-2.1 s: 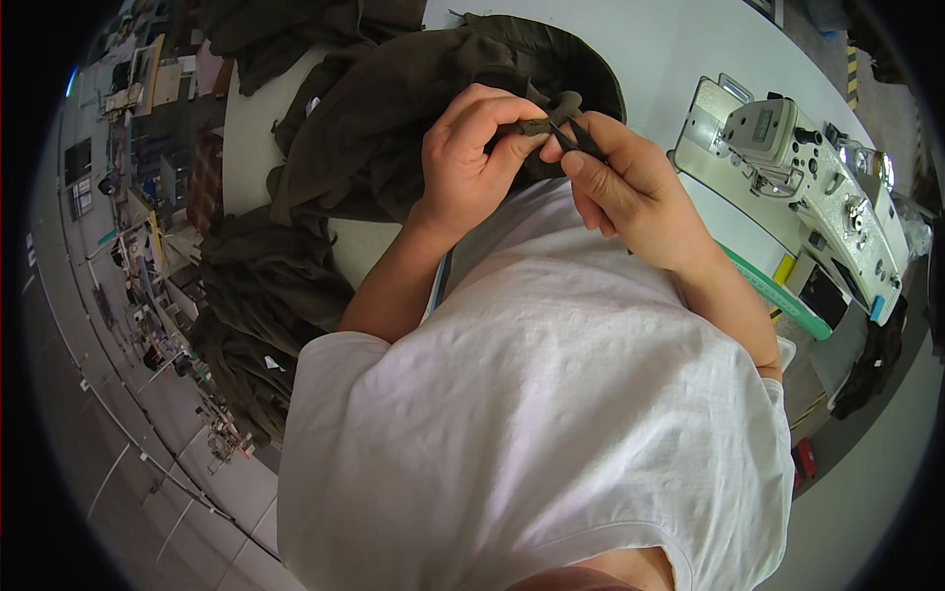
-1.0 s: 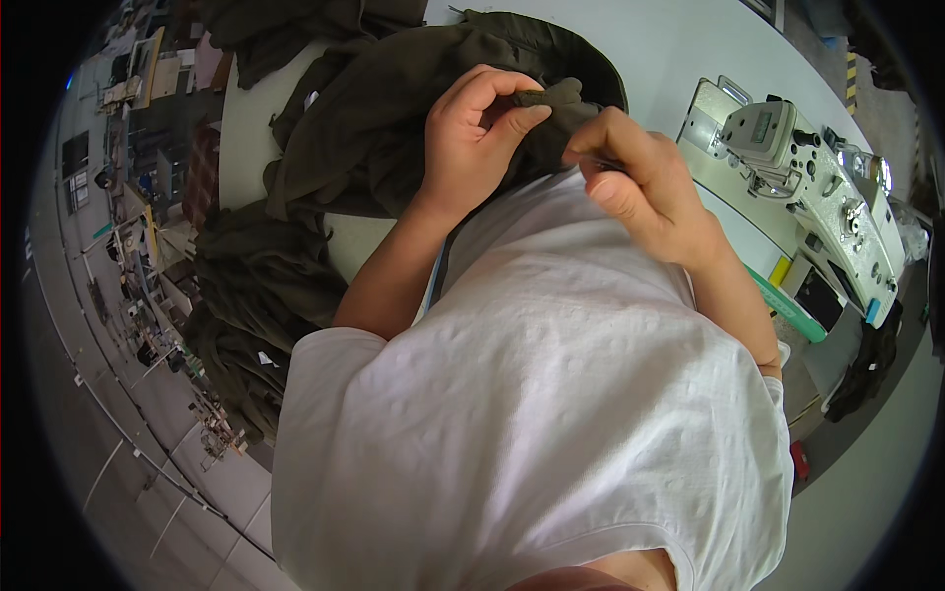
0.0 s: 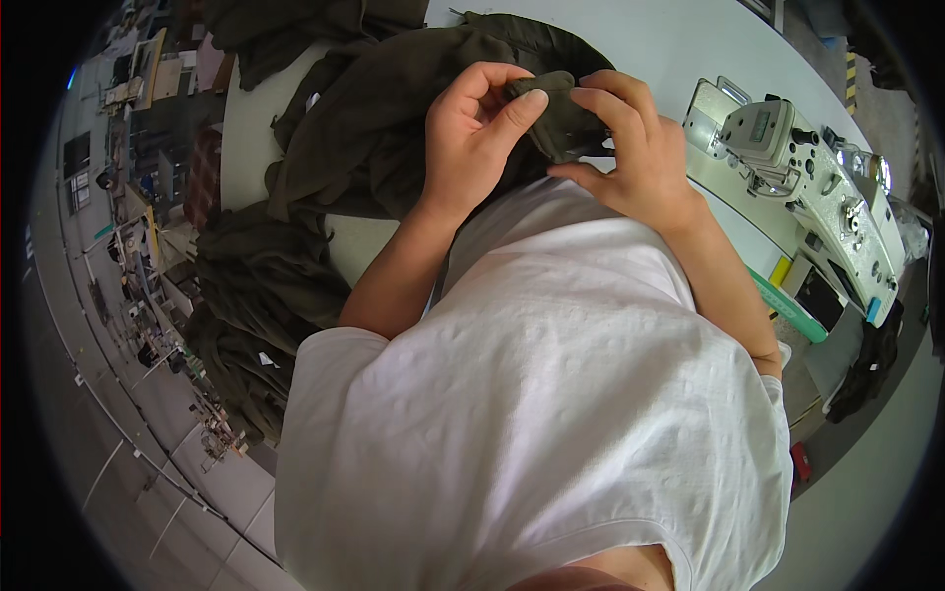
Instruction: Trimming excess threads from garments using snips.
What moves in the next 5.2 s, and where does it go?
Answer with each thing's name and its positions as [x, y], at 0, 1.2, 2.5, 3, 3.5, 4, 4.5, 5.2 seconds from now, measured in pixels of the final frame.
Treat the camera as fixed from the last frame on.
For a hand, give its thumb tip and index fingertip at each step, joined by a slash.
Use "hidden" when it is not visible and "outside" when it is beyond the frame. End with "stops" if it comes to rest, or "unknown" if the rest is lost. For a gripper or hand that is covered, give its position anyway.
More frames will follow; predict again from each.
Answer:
black thread snips: [602, 142] [640, 99] [617, 74] [608, 94] [646, 67] [655, 67] [655, 69] [648, 72]
left hand: [542, 105]/[533, 87] [544, 79]/[553, 66] [555, 97]/[546, 85] [552, 78]/[544, 63] [546, 70]/[550, 64] [560, 82]/[576, 75] [555, 86]/[574, 83] [554, 78]/[557, 75]
right hand: [572, 130]/[590, 104] [602, 75]/[610, 54] [585, 91]/[592, 91] [583, 81]/[589, 73] [599, 72]/[605, 60] [611, 65]/[617, 89] [610, 69]/[618, 91] [630, 76]/[628, 78]

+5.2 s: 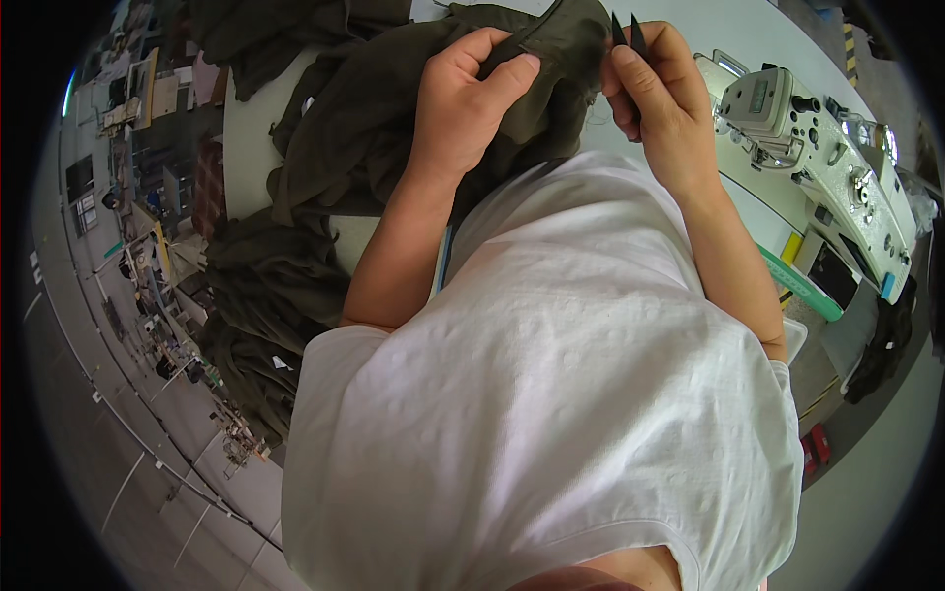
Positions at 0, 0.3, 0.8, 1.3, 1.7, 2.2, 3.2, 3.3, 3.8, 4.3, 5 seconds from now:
black thread snips: [631, 43] [585, 73] [580, 71] [581, 69] [580, 68] [578, 68] [604, 81] [608, 82] [643, 61] [621, 83] [609, 26]
right hand: [611, 49]/[611, 51] [575, 85]/[575, 88] [568, 85]/[571, 90] [569, 80]/[573, 87] unknown

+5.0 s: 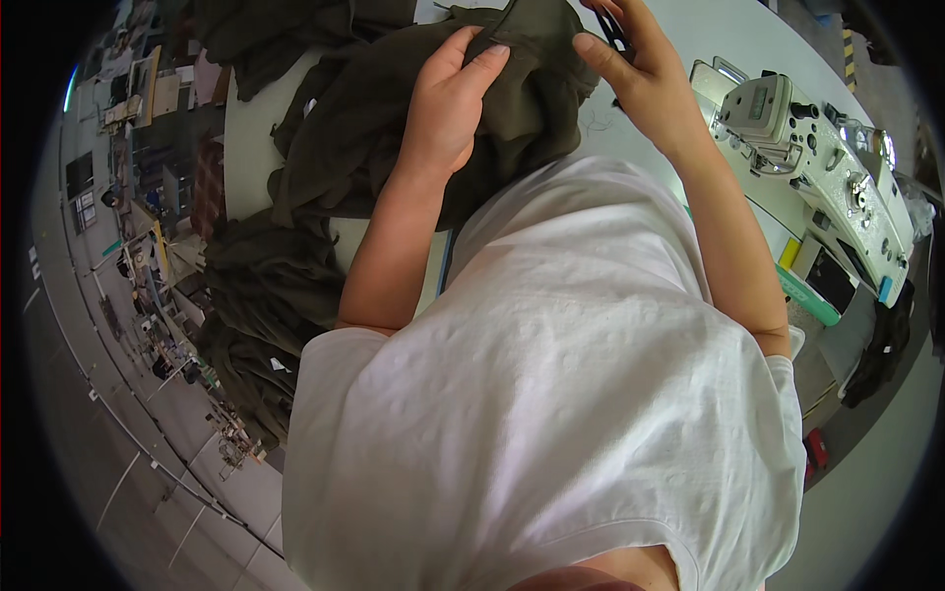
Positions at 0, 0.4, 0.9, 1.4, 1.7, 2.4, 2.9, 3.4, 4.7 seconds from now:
dark olive garment: [387, 108] [388, 112] [392, 111] [378, 106] [396, 66] [382, 109] [382, 112] stops
black thread snips: [613, 33] [606, 31] [608, 33] [634, 55] [598, 159] [549, 186] [592, 97] [561, 122] [593, 144]
left hand: [504, 44]/[517, 33] [517, 59]/[529, 49] [526, 65]/[543, 56] [515, 72]/[516, 55] [479, 102]/[459, 82] [495, 108]/[499, 84] [491, 107]/[499, 85] [481, 111]/[495, 89] [478, 100]/[493, 83]
right hand: [578, 31]/[584, 12] [561, 37]/[560, 50] [564, 35]/[572, 54] [577, 66]/[583, 64] [585, 126]/[587, 116] [547, 174]/[534, 154] [570, 113]/[556, 111] [549, 127]/[533, 142] [548, 127]/[540, 113]

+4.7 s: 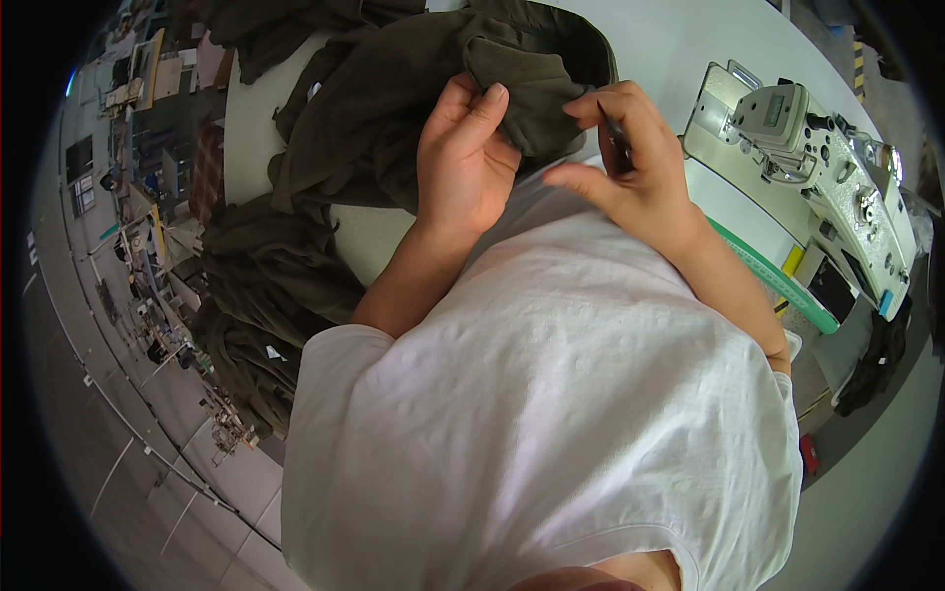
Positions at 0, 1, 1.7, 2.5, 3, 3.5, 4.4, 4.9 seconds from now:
dark olive garment: [391, 100] [352, 114] [362, 108] [363, 96] [369, 92] [342, 94] [349, 70] [360, 75]
black thread snips: [614, 140] outside [573, 26] [561, 13] [553, 6] [593, 23] [569, 50] [582, 7]
left hand: [497, 88]/[512, 71] outside [528, 20]/[512, 9] [507, 12]/outside [502, 6]/outside [459, 12]/outside [451, 23]/[486, 2] [472, 32]/[504, 9]
right hand: [569, 120]/[560, 105] outside [551, 20]/[560, 16] [529, 22]/[536, 5] [530, 4]/outside [536, 12]/outside [523, 39]/[517, 16] [533, 9]/[536, 14]

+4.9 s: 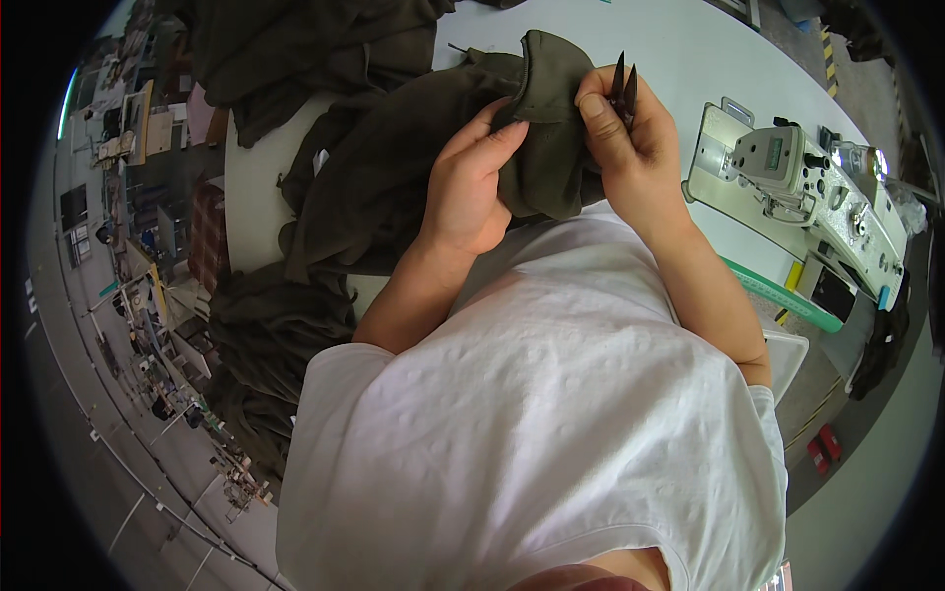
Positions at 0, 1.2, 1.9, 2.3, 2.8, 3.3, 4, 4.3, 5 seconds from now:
dark olive garment: [402, 165] [403, 165] [468, 153] [382, 165] [383, 166] [386, 168] [391, 172] stops
black thread snips: [623, 96] [645, 94] [626, 178] [577, 224] [570, 151] [556, 151] [599, 168] [634, 104] [593, 145]
left hand: [513, 119]/[539, 91] [507, 112]/[543, 100] [459, 164]/[452, 128] [510, 146]/[515, 120] [506, 146]/[523, 131] [509, 148]/[533, 135] [518, 149]/[539, 136] [512, 151]/[530, 140] [531, 160]/[544, 145]
right hand: [577, 98]/[578, 102] [602, 103]/[598, 89] [609, 142]/[601, 120] [567, 198]/[550, 172] [574, 165]/[564, 159] [560, 162]/[554, 168] [564, 133]/[565, 121] [586, 102]/[583, 106] [579, 159]/[578, 150]

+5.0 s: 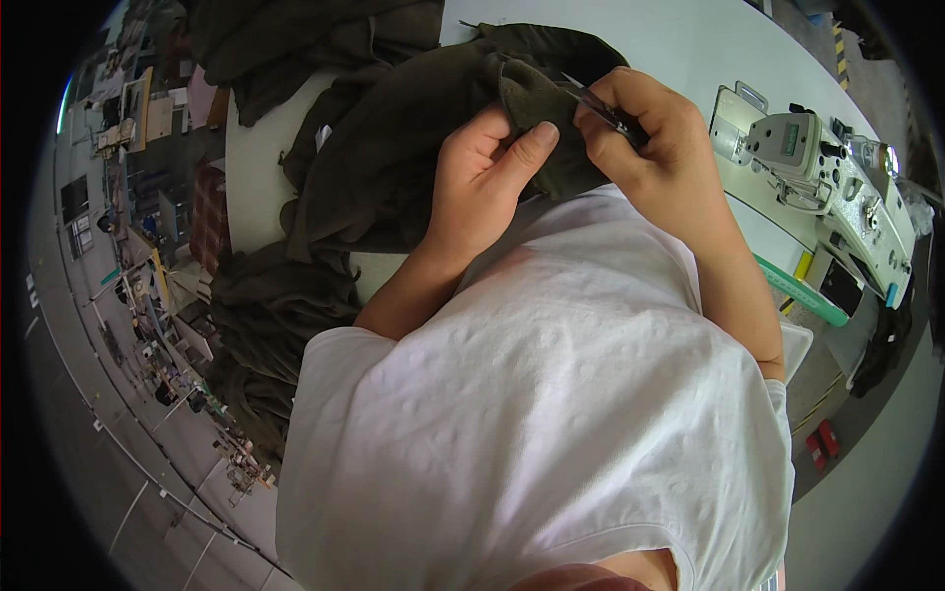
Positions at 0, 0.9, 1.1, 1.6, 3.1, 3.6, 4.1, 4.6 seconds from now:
dark olive garment: [405, 140] [376, 145] [382, 147] [400, 142] [401, 144] stops
black thread snips: [613, 115] [629, 130] [659, 68] [673, 78] [614, 65] [591, 65] [603, 73] [612, 65]
left hand: [547, 129]/[561, 114] [464, 106]/[475, 77] [481, 73]/[468, 33] [527, 68]/[535, 52] [541, 78]/[529, 62] [550, 68]/[531, 55] [548, 67]/[542, 60] [551, 72]/[538, 55]
right hand: [597, 129]/[597, 120] [574, 132]/[574, 68] [615, 94]/[617, 34] [618, 70]/[634, 32] [583, 68]/[585, 68] [589, 77]/[596, 56] [580, 71]/[586, 61] [585, 80]/[594, 83]

